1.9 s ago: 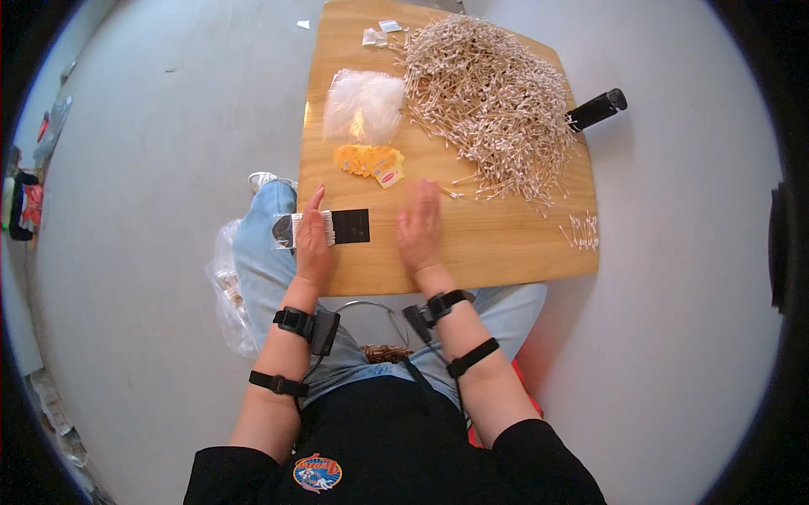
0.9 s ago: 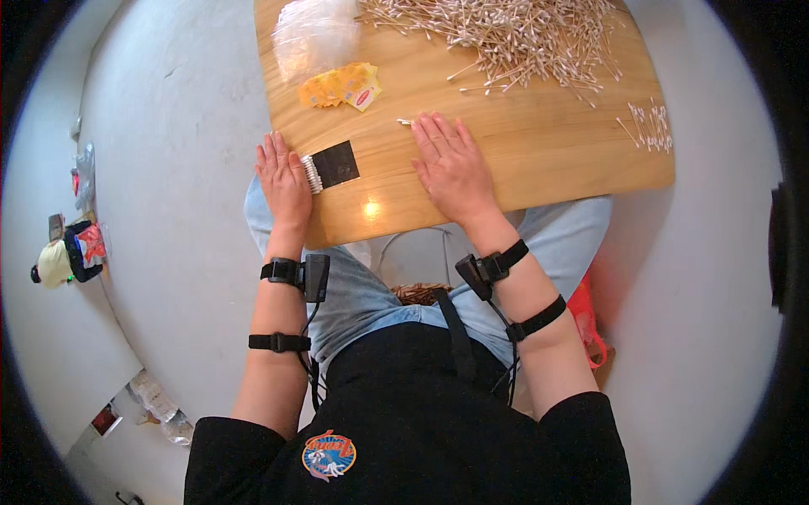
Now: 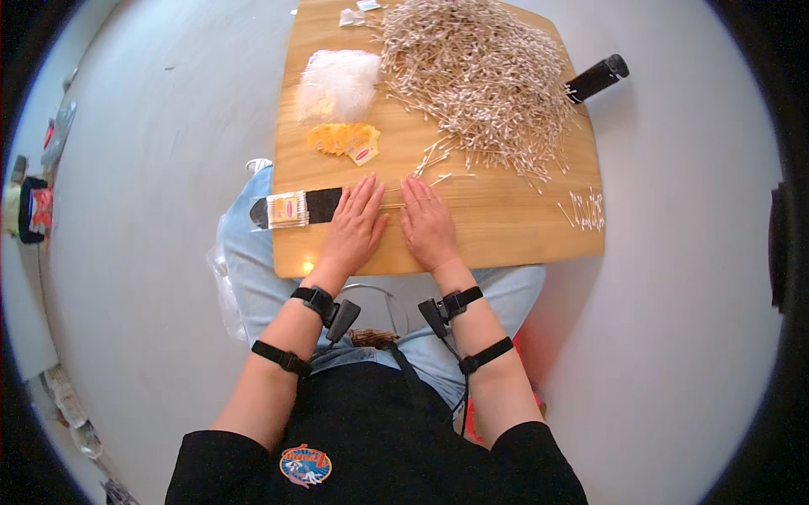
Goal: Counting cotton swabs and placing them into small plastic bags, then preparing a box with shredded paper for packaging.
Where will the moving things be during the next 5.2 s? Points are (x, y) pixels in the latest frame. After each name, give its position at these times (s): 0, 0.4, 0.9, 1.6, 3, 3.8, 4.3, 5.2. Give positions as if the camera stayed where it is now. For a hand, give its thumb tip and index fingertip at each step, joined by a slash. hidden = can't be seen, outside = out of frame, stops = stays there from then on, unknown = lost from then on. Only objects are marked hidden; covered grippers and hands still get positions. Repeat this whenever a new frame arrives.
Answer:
small bunch of cotton swabs: (393, 199) (397, 202) (395, 209) stops
left hand: (388, 218)/(382, 186) (389, 217)/(389, 194) (385, 220)/(387, 202) (386, 219)/(385, 205) (386, 214)/(382, 204) (386, 213)/(380, 189) (391, 217)/(387, 199) (392, 217)/(388, 202)
right hand: (406, 210)/(408, 181) (439, 190)/(439, 176) (426, 199)/(429, 196) (432, 197)/(433, 192) (415, 183)/(415, 170) (420, 175)/(417, 175) (479, 179)/(479, 174) (432, 180)/(438, 164)

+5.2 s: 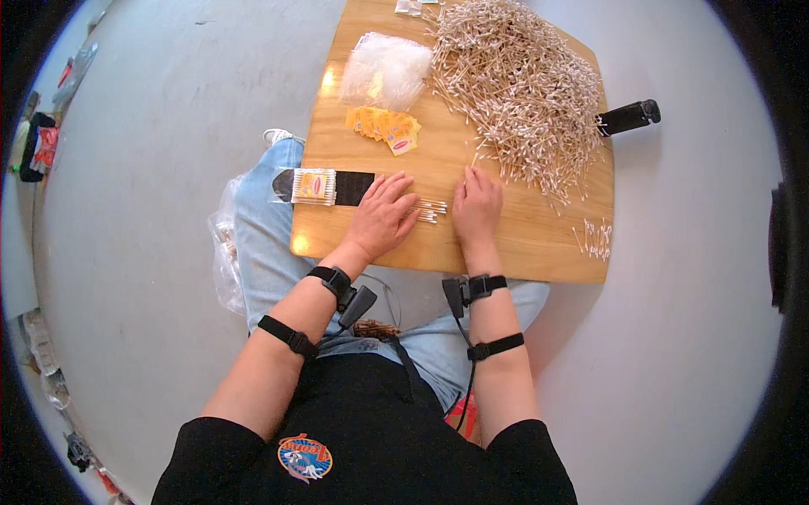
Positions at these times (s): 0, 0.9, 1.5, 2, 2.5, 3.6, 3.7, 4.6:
left hand: (418, 212)/(416, 196) (423, 213)/(422, 181) (417, 212)/(417, 193) (417, 210)/(416, 193) (417, 211)/(417, 185) (419, 214)/(419, 193) (418, 214)/(418, 194) (409, 202)/(408, 179)
right hand: (461, 183)/(469, 168) (473, 180)/(474, 167) (469, 200)/(470, 195) (484, 209)/(488, 205) (476, 211)/(479, 205) (465, 152)/(461, 142) (458, 161)/(455, 148) (431, 294)/(429, 275)

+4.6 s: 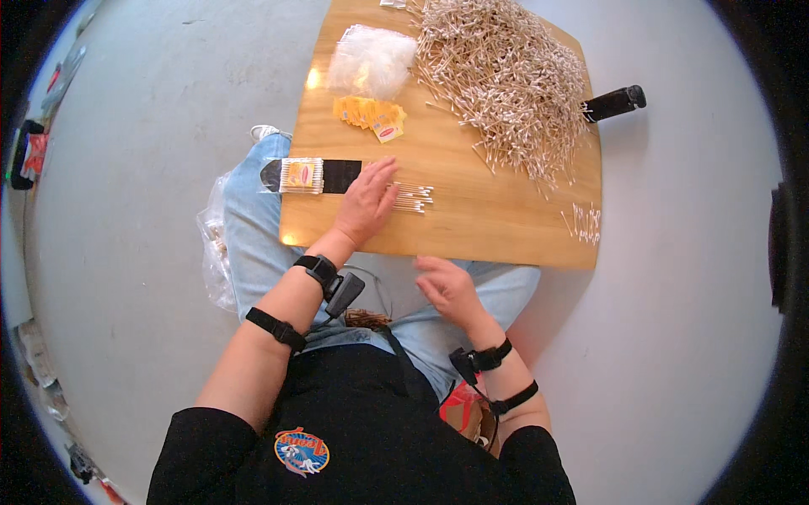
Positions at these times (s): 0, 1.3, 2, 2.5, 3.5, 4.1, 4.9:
right hand: (422, 282)/(419, 263) (452, 191)/(436, 182) (431, 206)/(423, 210) (432, 203)/(424, 205) (429, 207)/(421, 216) (432, 205)/(422, 210) (429, 201)/(424, 200)

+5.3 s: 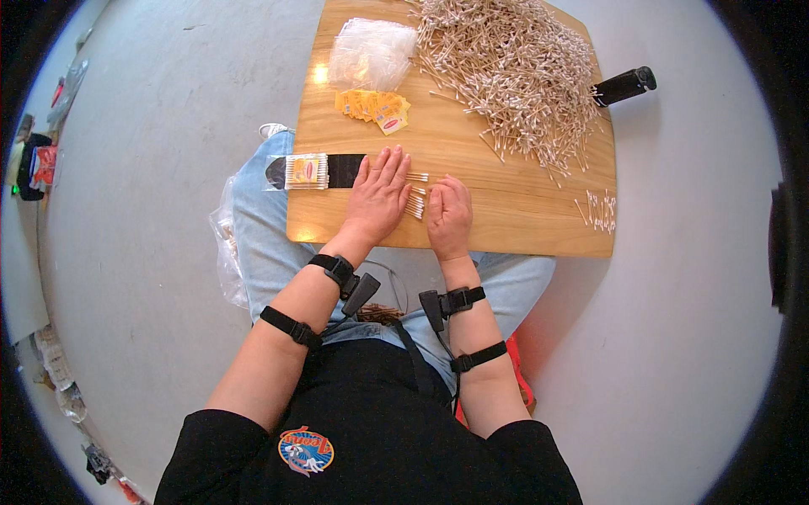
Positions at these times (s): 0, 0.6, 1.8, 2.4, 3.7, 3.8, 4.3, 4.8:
small bunch of cotton swabs: (411, 194) (413, 186) (353, 174) (345, 169) hidden hidden hidden hidden
left hand: (407, 186)/(405, 156) (410, 188)/(408, 157) (297, 154)/(299, 136) (300, 151)/(299, 134) (266, 148)/(283, 130) (280, 160)/(285, 132) (303, 178)/(306, 143) (302, 180)/(308, 143)
right hand: (431, 193)/(432, 184) (413, 205)/(422, 171) (360, 189)/(366, 153) (345, 185)/(353, 151) (330, 162)/(330, 138) (337, 168)/(341, 141) (326, 196)/(345, 149) (306, 198)/(321, 149)

